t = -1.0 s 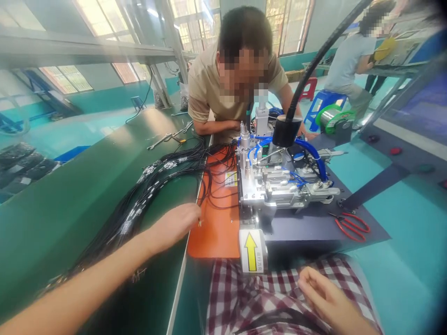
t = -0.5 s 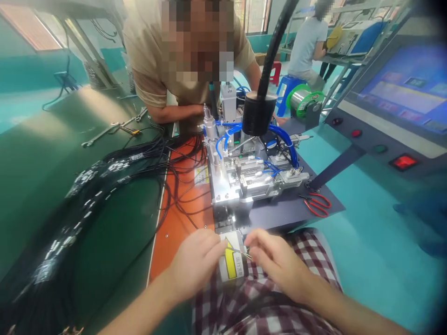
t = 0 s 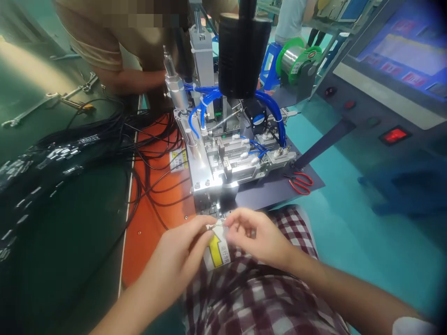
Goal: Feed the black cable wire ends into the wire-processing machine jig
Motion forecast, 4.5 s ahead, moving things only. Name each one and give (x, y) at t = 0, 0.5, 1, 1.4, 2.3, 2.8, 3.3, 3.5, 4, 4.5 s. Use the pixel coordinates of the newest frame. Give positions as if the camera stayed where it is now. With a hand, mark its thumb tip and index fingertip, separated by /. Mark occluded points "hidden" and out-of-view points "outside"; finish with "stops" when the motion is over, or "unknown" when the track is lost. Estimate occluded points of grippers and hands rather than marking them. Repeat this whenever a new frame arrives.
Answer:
left hand: (212, 235)/(219, 232) (213, 231)/(212, 224) (208, 220)/(205, 222) (210, 219)/(205, 220) (212, 224)/(208, 223) (214, 226)/(210, 224) (213, 225)/(209, 224) (215, 226)/(211, 225) (210, 223)/(206, 216) (211, 223)/(211, 216)
right hand: (224, 239)/(224, 233) (215, 229)/(220, 234) (218, 217)/(216, 218) (214, 221)/(215, 226) (219, 217)/(219, 221) (217, 224)/(220, 225) (214, 226)/(221, 224) (217, 223)/(220, 224) (219, 216)/(216, 214) (219, 219)/(219, 225)

